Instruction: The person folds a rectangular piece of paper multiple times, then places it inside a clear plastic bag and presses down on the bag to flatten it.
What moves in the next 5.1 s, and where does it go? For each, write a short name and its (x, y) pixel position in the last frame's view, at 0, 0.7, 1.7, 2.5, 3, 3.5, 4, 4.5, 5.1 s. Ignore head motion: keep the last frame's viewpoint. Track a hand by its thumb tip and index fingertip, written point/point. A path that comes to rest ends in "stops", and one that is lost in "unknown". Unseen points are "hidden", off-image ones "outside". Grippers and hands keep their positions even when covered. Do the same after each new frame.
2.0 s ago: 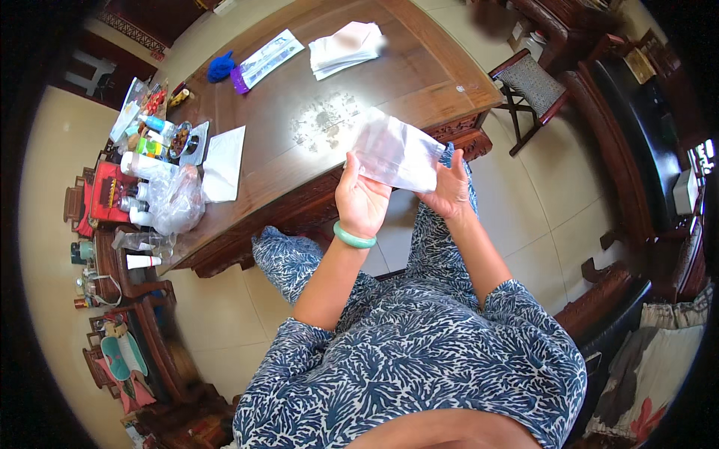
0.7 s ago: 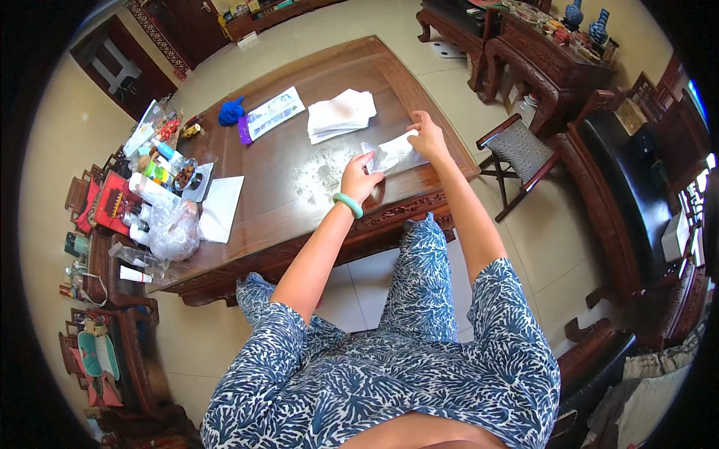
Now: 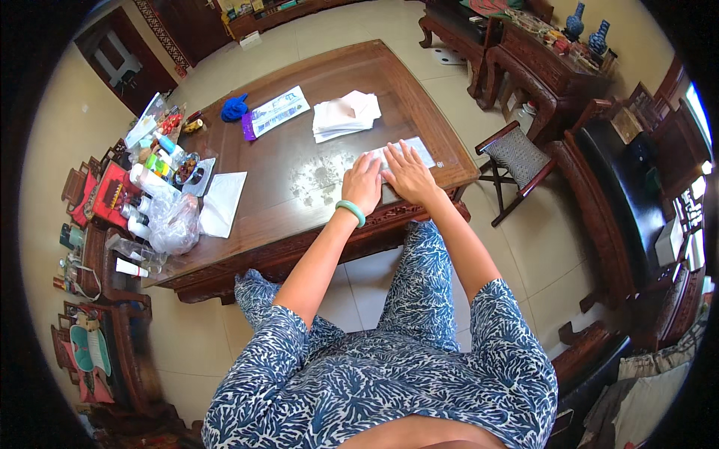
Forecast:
large clear zip bag: hidden hidden hidden hidden hidden (235, 208) (250, 188) (254, 200) (260, 186)
left hand: (378, 176)/(377, 157) (380, 175)/(371, 157) (262, 198)/(249, 188) (241, 220)/(229, 213) (243, 220)/(233, 209) (234, 217)/(225, 213) (261, 202)/(254, 197) (248, 204)/(250, 204) (246, 189)/(235, 193)
right hand: (384, 173)/(388, 149) (384, 170)/(386, 146) (415, 172)/(426, 148) (260, 214)/(254, 210) (223, 208)/(235, 205) (233, 195)/(239, 194) (261, 193)/(264, 183) (254, 197)/(256, 191) (253, 200)/(255, 196)

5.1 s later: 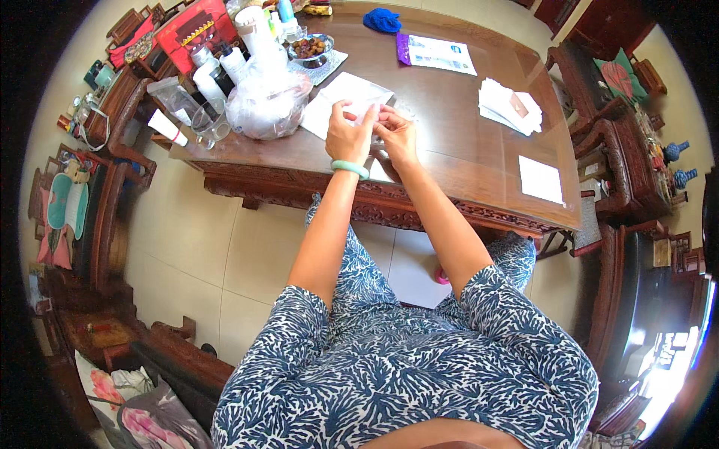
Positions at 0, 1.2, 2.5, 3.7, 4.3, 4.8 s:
large clear zip bag: (385, 114) (367, 117) (388, 130) (497, 238) (444, 207) (449, 172)
left hand: (371, 110)/(351, 105) (305, 97)/(307, 82) (347, 113)/(344, 114) (481, 229)/(493, 222) (433, 148)/(434, 142) (424, 109)/(418, 100)
right hand: (367, 124)/(370, 121) (385, 124)/(393, 119) (415, 153)/(417, 150) (538, 239)/(536, 239) (508, 169)/(510, 167) (492, 130)/(484, 124)

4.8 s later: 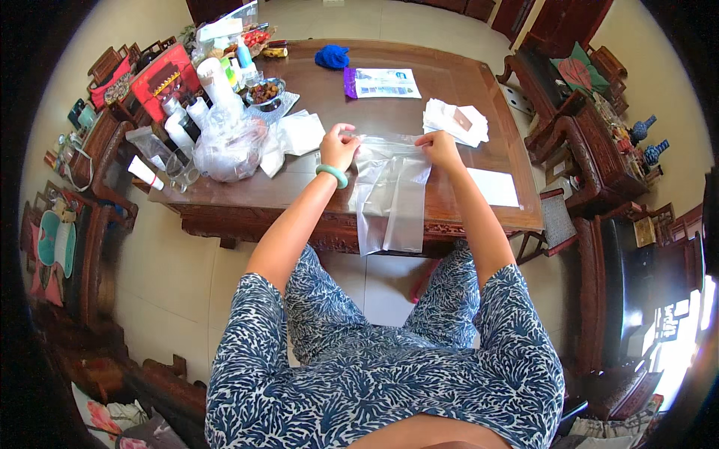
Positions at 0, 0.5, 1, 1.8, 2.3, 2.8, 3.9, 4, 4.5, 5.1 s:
large clear zip bag: (391, 193) (386, 189) (380, 187) (387, 200) (384, 205) (384, 208) (391, 171) (390, 175) stops
left hand: (360, 140)/(354, 133) (352, 137)/(347, 119) (328, 217)/(351, 199) (351, 239)/(356, 233) (387, 162)/(400, 153) (382, 170)/(397, 155) (354, 184)/(339, 163) (355, 183)/(335, 160) (353, 180)/(350, 167) (356, 175)/(354, 167)
right hand: (426, 148)/(418, 145) (441, 152)/(437, 143) (421, 234)/(427, 239) (435, 248)/(428, 234) (421, 251)/(422, 244) (424, 256)/(426, 249) (421, 152)/(424, 149) (418, 154)/(430, 145) (424, 166)/(428, 162) (426, 165)/(428, 162)

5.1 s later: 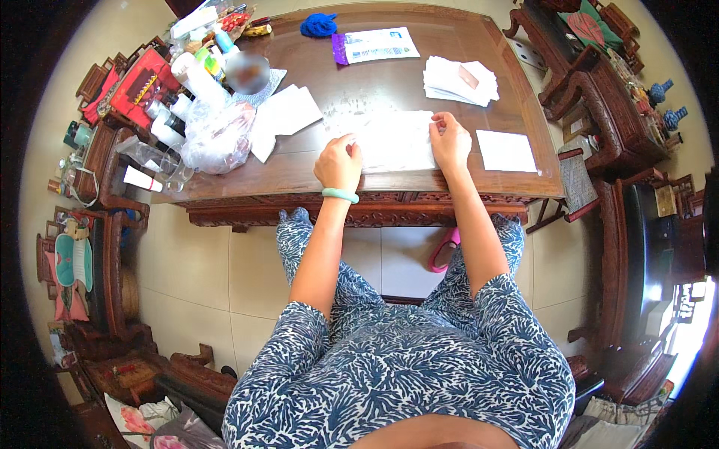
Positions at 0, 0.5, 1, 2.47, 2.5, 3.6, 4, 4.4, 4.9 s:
left hand: (356, 143)/(353, 135) (355, 144)/(352, 141) (359, 140)/(362, 128) (393, 163)/(395, 127) (392, 164)/(394, 127) (408, 186)/(376, 146) (382, 170)/(358, 142) (382, 152)/(370, 127) (381, 153)/(369, 126)
right hand: (432, 124)/(435, 121) (429, 125)/(437, 117) (429, 124)/(437, 117) (412, 143)/(423, 126) (404, 140)/(415, 122) (393, 140)/(402, 113) (391, 140)/(403, 113) (391, 139)/(404, 113) (426, 129)/(438, 108)

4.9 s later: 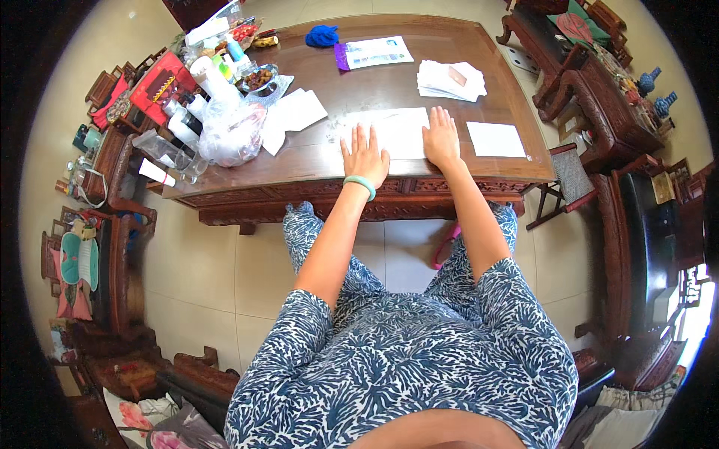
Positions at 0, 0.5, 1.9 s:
large clear zip bag: (390, 137) (389, 134) (373, 131)
left hand: (382, 151)/(370, 127) (422, 161)/(423, 154) (396, 132)/(395, 132)
right hand: (424, 129)/(434, 109) (444, 161)/(447, 159) (432, 176)/(431, 160)

